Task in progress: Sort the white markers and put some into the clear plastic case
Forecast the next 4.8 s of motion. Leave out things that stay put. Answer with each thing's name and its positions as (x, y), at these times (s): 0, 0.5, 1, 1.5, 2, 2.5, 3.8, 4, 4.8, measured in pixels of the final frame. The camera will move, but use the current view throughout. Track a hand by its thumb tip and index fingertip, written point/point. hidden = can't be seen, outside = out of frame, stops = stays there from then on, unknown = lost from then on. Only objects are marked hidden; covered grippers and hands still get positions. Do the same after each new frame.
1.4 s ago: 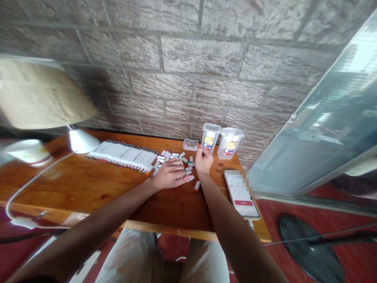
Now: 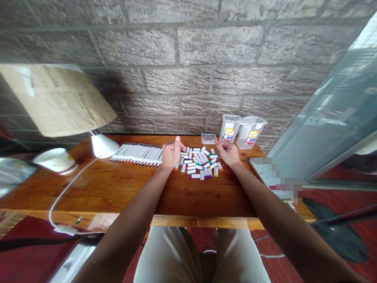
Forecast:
left hand: (179, 138)/(185, 153) (157, 131)/(172, 145) (168, 134)/(179, 149) (175, 137)/(183, 152) (178, 138)/(185, 154) (175, 136)/(183, 152) (181, 152)/(177, 157) (181, 153)/(178, 157) (178, 143)/(174, 152)
right hand: (216, 142)/(220, 152) (195, 157)/(194, 157) (179, 176)/(178, 174) (216, 145)/(214, 148) (213, 149)/(210, 149) (213, 147)/(212, 151) (219, 139)/(217, 146) stops

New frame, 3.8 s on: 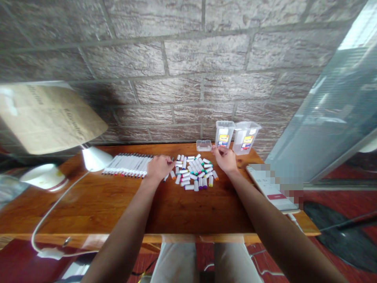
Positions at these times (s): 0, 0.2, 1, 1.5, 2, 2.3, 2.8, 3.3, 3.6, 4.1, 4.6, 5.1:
white marker: (169, 171) (169, 171) (169, 171) (169, 171) (169, 171) (169, 171) (169, 171) (170, 174) (171, 165) (189, 163) stops
left hand: (175, 162)/(171, 167) (175, 163)/(172, 167) (171, 153)/(168, 162) (165, 149)/(163, 159) (168, 151)/(165, 162) (169, 152)/(165, 163) (173, 161)/(171, 166) (176, 168)/(172, 169) (173, 160)/(170, 164) (190, 158)/(187, 163) (193, 163)/(192, 164) (190, 156)/(187, 165)
right hand: (213, 147)/(211, 154) (214, 146)/(212, 154) (214, 145)/(212, 153) (215, 147)/(212, 156) (216, 145)/(218, 158) (216, 146)/(221, 160) (211, 148)/(215, 161) (210, 148)/(213, 161) (208, 149)/(211, 163) (197, 157)/(200, 167) (188, 168)/(189, 173) (193, 160)/(195, 170)

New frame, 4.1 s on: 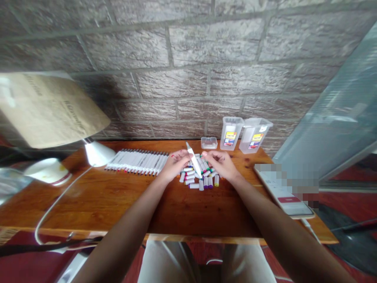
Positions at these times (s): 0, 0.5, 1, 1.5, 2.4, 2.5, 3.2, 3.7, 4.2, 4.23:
white marker: (194, 160) (196, 161) (194, 159) (195, 160) (197, 160) (197, 161) (198, 159) (198, 160) (190, 152) (190, 152)
left hand: (195, 154)/(191, 160) (199, 160)/(197, 161) (195, 152)/(191, 161) (195, 152)/(193, 160) (198, 156)/(196, 164) (198, 156)/(197, 163) (198, 155)/(193, 166) (200, 157)/(196, 164) (191, 149)/(193, 152) (191, 148)/(193, 152)
right hand: (203, 154)/(206, 164) (193, 165)/(194, 170) (198, 157)/(200, 167) (197, 160)/(200, 169) (193, 166)/(194, 172) (193, 166)/(194, 171) (194, 163)/(201, 172) stops

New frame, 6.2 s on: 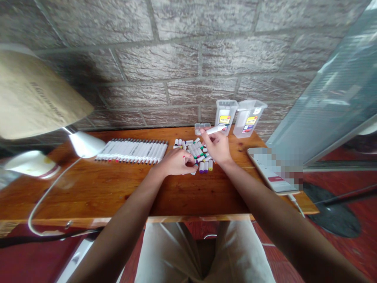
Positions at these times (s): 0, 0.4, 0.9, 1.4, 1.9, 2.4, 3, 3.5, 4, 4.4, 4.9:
white marker: (214, 130) (213, 131) (217, 130) (218, 129) (208, 138) (208, 138) (209, 134) (199, 138) (208, 126) (212, 125) (211, 124)
white cap with green end: hidden hidden (186, 144) (183, 140) (181, 139) (181, 139) (177, 137) (176, 137) (183, 137) (185, 137) (185, 133)
white cap with purple end: (194, 170) (183, 174) stops
left hand: (195, 167)/(192, 168) (193, 169)/(192, 168) (190, 139)/(187, 138) (183, 134)/(181, 136) (182, 133)/(178, 135) (183, 133)/(179, 136) (179, 129)/(175, 138) (179, 130)/(176, 137) (184, 137)/(181, 132) (186, 141)/(182, 133) (186, 141)/(182, 133)
right hand: (201, 130)/(200, 134) (201, 131)/(199, 136) (205, 127)/(203, 131) (202, 130)/(199, 133) (192, 139)/(190, 137) (194, 137)/(193, 137) (195, 136)/(194, 138) (196, 140)/(195, 123) (197, 132)/(202, 143) (202, 133)/(204, 139) (200, 130)/(201, 139)

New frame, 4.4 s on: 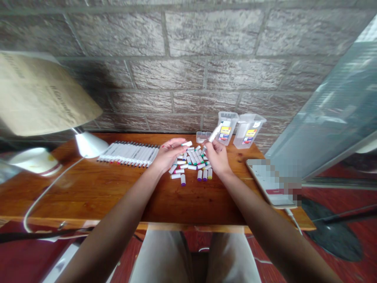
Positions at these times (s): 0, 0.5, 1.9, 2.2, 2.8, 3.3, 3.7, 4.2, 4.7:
white marker: (214, 134) (213, 133) (216, 132) (217, 134) (220, 137) (216, 141) (219, 140) (218, 138) (214, 142)
white cap with green end: (187, 144) (188, 140) (192, 149) (194, 152) (189, 145) (189, 147) (189, 145) (185, 144) (184, 145)
left hand: (189, 147)/(185, 139) (189, 148)/(185, 140) (193, 152)/(194, 144) (193, 152)/(193, 148) (189, 145)/(190, 142) (189, 144)/(190, 143) (189, 146)/(189, 141) (187, 139)/(184, 146) (186, 138)/(184, 147)
right hand: (204, 141)/(205, 147) (203, 138)/(203, 146) (205, 137)/(206, 147) (207, 135)/(209, 146) (205, 137)/(204, 138) (204, 139)/(202, 139) (206, 137)/(205, 138) (205, 138)/(204, 138) (199, 142)/(199, 142)

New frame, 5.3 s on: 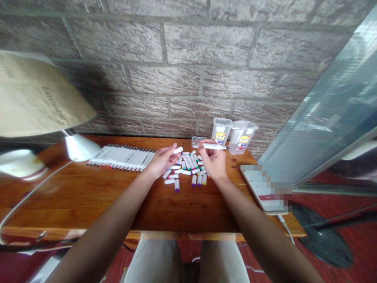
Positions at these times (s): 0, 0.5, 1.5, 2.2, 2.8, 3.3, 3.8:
white marker: (211, 146) (211, 146) (205, 147) (204, 151) (207, 148) (189, 156) (183, 164)
white cap with green end: (178, 150) (180, 150) (186, 151) (185, 151) (189, 152) (186, 175) (182, 180)
left hand: (181, 143)/(177, 153) (182, 145)/(181, 150) (185, 155)/(182, 149) (185, 155)/(184, 149) (181, 146)/(182, 147) (181, 148)/(184, 147) (187, 158)/(186, 157)
right hand: (200, 145)/(199, 144) (198, 144)/(198, 144) (193, 146)/(192, 148) (186, 153)/(186, 150) (191, 148)/(194, 157) (181, 166)/(186, 172) (176, 174)/(183, 177)

